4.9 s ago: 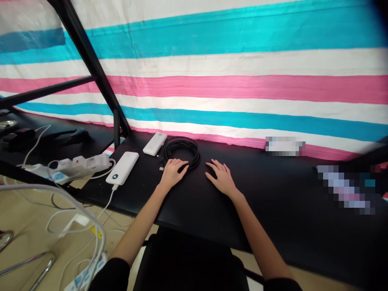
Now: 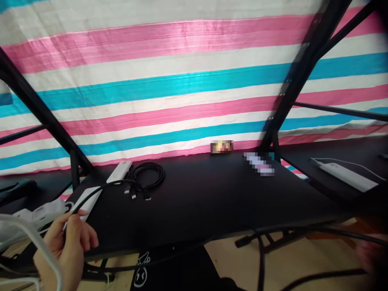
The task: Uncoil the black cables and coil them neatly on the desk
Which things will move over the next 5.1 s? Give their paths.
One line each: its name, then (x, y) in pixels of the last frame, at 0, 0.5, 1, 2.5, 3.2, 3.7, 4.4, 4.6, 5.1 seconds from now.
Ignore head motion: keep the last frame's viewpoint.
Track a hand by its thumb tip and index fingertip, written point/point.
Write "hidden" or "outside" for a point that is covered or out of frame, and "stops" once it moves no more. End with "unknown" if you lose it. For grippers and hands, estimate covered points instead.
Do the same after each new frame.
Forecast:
black cable: (182, 254) (192, 251) (203, 248) (191, 220) (204, 238) (212, 253) outside outside (175, 247)

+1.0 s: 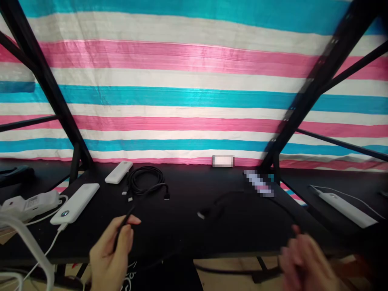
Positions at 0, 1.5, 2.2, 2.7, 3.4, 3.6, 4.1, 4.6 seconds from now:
black cable: (200, 265) (190, 232) (202, 254) (211, 271) outside outside (174, 260) (210, 231)
left hand: (130, 224)/(130, 223) (164, 229)/(170, 232) (159, 228)/(161, 240) (154, 256)/(161, 281) (43, 233)/(76, 230) (88, 235)/(111, 230) (175, 273)/(177, 284) (170, 249)/(164, 219)

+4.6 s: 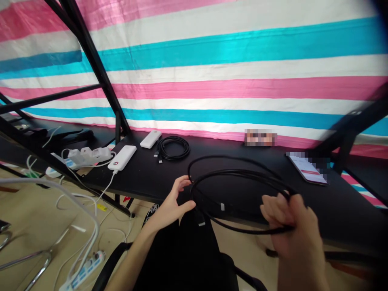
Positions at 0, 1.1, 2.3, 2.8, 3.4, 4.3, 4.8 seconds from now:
black cable: (239, 194) (208, 206) (234, 202) (214, 207) (181, 216) (209, 242) (182, 210)
left hand: (196, 201)/(191, 179) (191, 199)/(182, 223) (185, 190)/(186, 197) unknown
right hand: (289, 193)/(286, 216) (219, 201)/(232, 185) (275, 217)/(273, 202) unknown

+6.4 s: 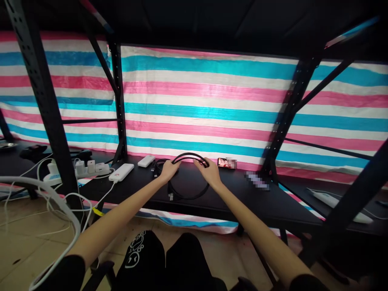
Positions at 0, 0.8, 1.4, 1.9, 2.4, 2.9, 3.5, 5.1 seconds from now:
black cable: (189, 175) (187, 165) (189, 157) (188, 156) (190, 168) (189, 175) (191, 183) (191, 183)
black cable: (160, 167) (160, 167) (160, 167) (160, 167) (160, 167) (160, 167) (160, 167) (172, 152)
left hand: (182, 161)/(180, 161) (178, 152)/(175, 152) (177, 159)/(176, 160) (178, 155)/(178, 157) (179, 159)/(178, 159) (176, 164)/(175, 164) (178, 168)/(177, 167) (166, 143)/(164, 142)
right hand: (194, 160)/(197, 165) (197, 152)/(198, 154) (200, 155)/(199, 156) (198, 154)/(197, 155) (196, 160)/(199, 158) (197, 167)/(199, 166) (200, 176)/(201, 176) (203, 169)/(203, 171)

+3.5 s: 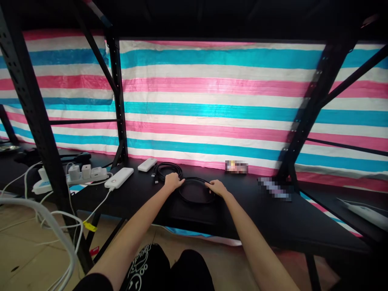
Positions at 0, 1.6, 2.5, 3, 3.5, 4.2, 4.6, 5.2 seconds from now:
black cable: (168, 171) (179, 150) (187, 145) (190, 153) (182, 158) (187, 172) (215, 187) (210, 168)
left hand: (182, 174)/(180, 171) (167, 145)/(166, 145) unknown
right hand: (207, 182)/(208, 183) (210, 174)/(209, 176) (230, 146)/(226, 150) (293, 148)/(290, 154) (264, 142)/(262, 146) (195, 183)/(200, 179) (209, 142)/(214, 152) (213, 136)/(216, 142)

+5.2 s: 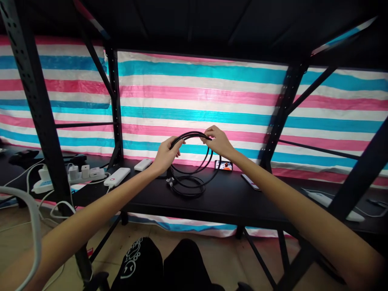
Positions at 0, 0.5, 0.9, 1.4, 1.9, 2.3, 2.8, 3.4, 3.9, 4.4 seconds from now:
black cable: (193, 155) (193, 161) (185, 146) (203, 176) (196, 180) (185, 196) (171, 197) (180, 209) (197, 200) (190, 178)
left hand: (185, 141)/(186, 145) (176, 172)/(172, 174) (177, 161)/(185, 170) (182, 163)/(185, 168) (187, 164)/(183, 177) (181, 168)/(168, 180) (169, 174)/(154, 184) (181, 194)/(172, 195) (192, 175)/(189, 180) (184, 169)/(185, 171)
right hand: (200, 138)/(203, 143) (198, 140)/(210, 143) (203, 131)/(214, 139) (205, 165)/(202, 166) (194, 164)/(195, 153) (184, 169)/(191, 175) (173, 171)/(172, 166) (180, 181)/(173, 177) (193, 177)/(197, 181) (196, 174)/(194, 177)

